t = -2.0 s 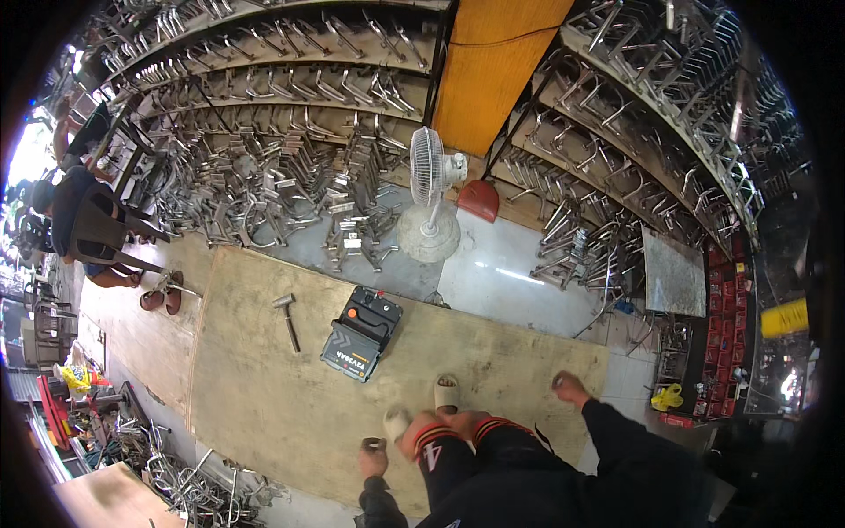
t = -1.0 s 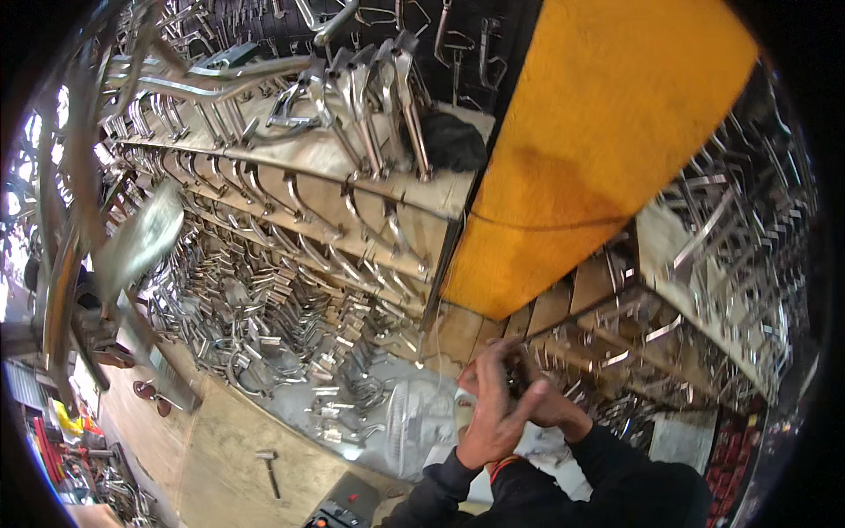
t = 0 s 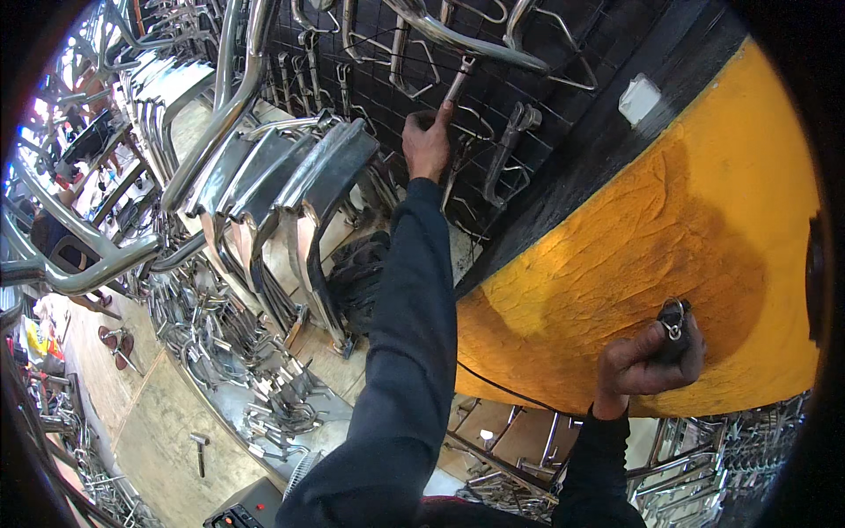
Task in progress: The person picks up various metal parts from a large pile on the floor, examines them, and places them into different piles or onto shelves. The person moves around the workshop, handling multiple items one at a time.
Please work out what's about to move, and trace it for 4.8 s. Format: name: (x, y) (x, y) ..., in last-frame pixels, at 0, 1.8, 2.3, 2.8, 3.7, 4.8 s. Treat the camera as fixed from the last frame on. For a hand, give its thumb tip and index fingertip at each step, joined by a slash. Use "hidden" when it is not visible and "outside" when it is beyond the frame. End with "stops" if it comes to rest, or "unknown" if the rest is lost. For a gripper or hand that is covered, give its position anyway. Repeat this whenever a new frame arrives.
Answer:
chrome kickstand with wire loop: (456, 92) (353, 454) outside outside outside (61, 449)
black key fob with ring: (672, 327) (656, 264) (431, 505) outside outside (84, 461)
left hand: (452, 110)/(435, 119) (344, 420)/(380, 427) outside outside outside (75, 456)/(77, 451)
right hand: (659, 322)/(694, 323) (641, 254)/(669, 250) unknown

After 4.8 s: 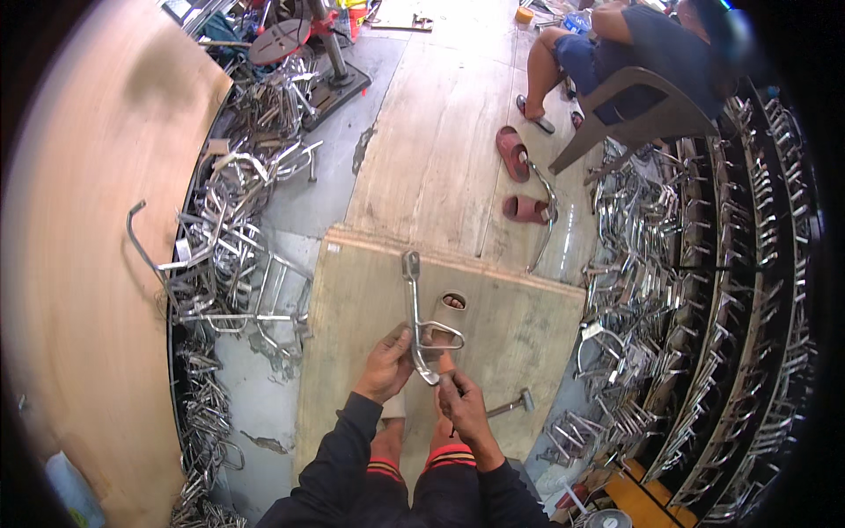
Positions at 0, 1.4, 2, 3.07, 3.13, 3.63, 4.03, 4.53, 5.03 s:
chrome kickstand with wire loop: (416, 321) outside outside outside outside outside outside outside outside
black key fob with ring: (456, 388) outside outside outside outside outside outside outside outside
left hand: (403, 328)/(422, 323) outside outside outside outside outside outside outside outside
right hand: (443, 377)/(435, 383) outside outside outside outside outside outside outside outside

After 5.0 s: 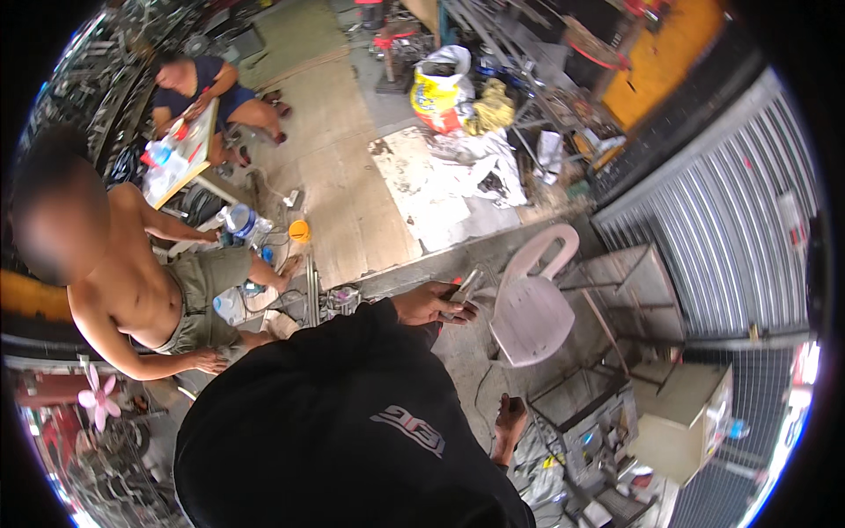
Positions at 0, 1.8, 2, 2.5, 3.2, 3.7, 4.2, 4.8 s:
chrome kickstand with wire loop: (461, 296) (291, 16) (286, 10) outside outside outside outside outside
black key fob with ring: (506, 407) (313, 7) (310, 2) outside outside outside outside outside
left hand: (460, 308)/(474, 297) (294, 12)/(296, 17) (289, 6)/(290, 10) outside outside outside outside outside
right hand: (507, 394)/(505, 403) (307, 10)/(311, 10) (305, 4)/(309, 4) outside outside outside outside outside

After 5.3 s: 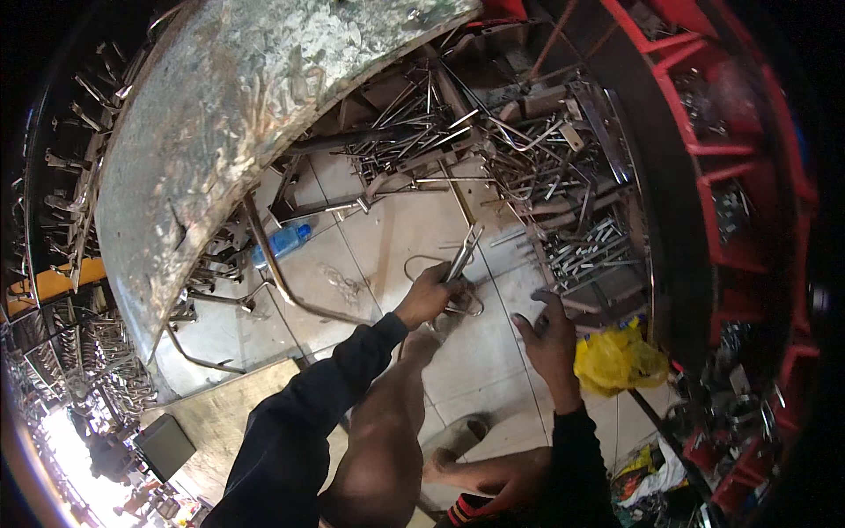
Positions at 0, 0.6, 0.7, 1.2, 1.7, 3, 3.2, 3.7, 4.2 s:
chrome kickstand with wire loop: (457, 268) (453, 279) (462, 279) (456, 296) (466, 309) (547, 347) (546, 350) (539, 356) (582, 347)
yellow plastic bag: (618, 360) (606, 363) (606, 362) (600, 371) (590, 401) (547, 413) (547, 413) (547, 413) (532, 400)
left hand: (464, 282)/(463, 285) (469, 282)/(460, 294) (478, 287)/(463, 299) (476, 303)/(458, 310) (483, 315)/(466, 317) (544, 353)/(543, 342) (543, 357)/(543, 346) (537, 363)/(535, 353) (578, 354)/(578, 343)
right hand: (515, 320)/(535, 299) (589, 381)/(632, 349) (593, 376)/(624, 353) (594, 399)/(603, 399) (587, 434)/(597, 427) (603, 330)/(608, 318) (613, 344)/(616, 337) (595, 341)/(602, 339) (519, 434)/(553, 411)

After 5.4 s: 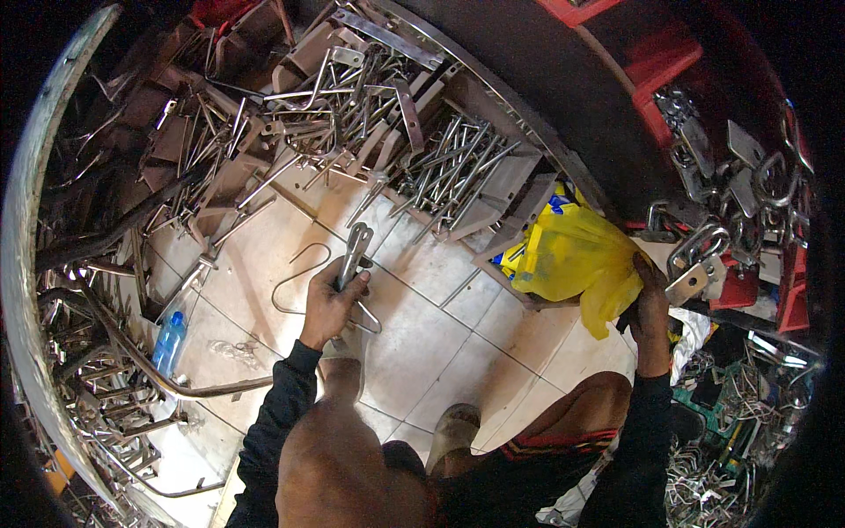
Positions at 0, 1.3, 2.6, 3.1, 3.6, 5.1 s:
chrome kickstand with wire loop: (350, 268) (404, 293) hidden hidden hidden (431, 333)
yellow plastic bag: (578, 257) (549, 272) stops
left hand: (366, 275)/(363, 269) (220, 33)/(178, 35) (203, 22)/(200, 11) (223, 36)/(223, 31) (212, 29)/(210, 28) outside
right hand: (640, 264)/(630, 254) (422, 305)/(429, 315) (432, 313)/(439, 318) (435, 316)/(442, 321) (435, 316)/(443, 321) (431, 342)/(439, 348)

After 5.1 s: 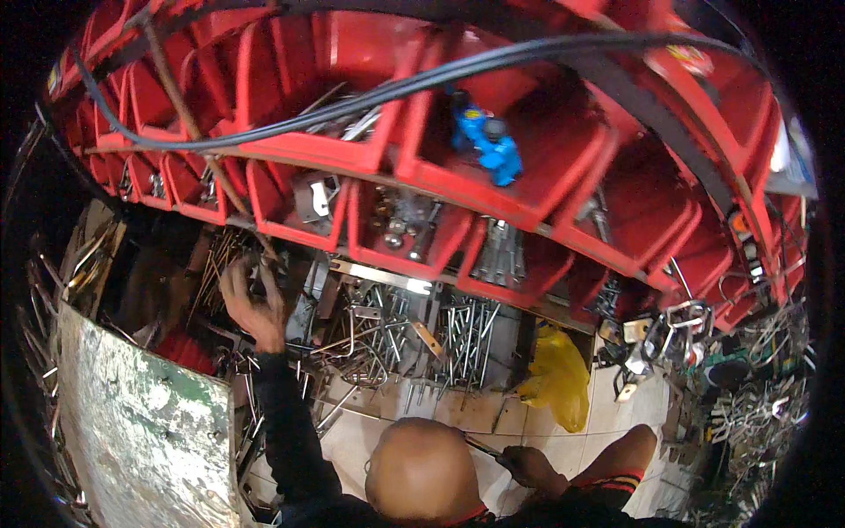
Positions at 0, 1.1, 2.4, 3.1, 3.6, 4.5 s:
chrome kickstand with wire loop: (496, 455) (474, 458) (505, 447) (489, 453) (441, 435) (431, 414)
left hand: (261, 267)/(249, 256) (451, 228)/(458, 210) (502, 267)/(504, 232) (424, 458)/(420, 454) (327, 477)/(318, 475) (275, 454)/(272, 452)
right hand: (499, 461)/(506, 462) (492, 471)/(490, 465) (509, 448)/(516, 446) (507, 450)/(516, 459) (456, 443)/(466, 440) (449, 425)/(453, 422)

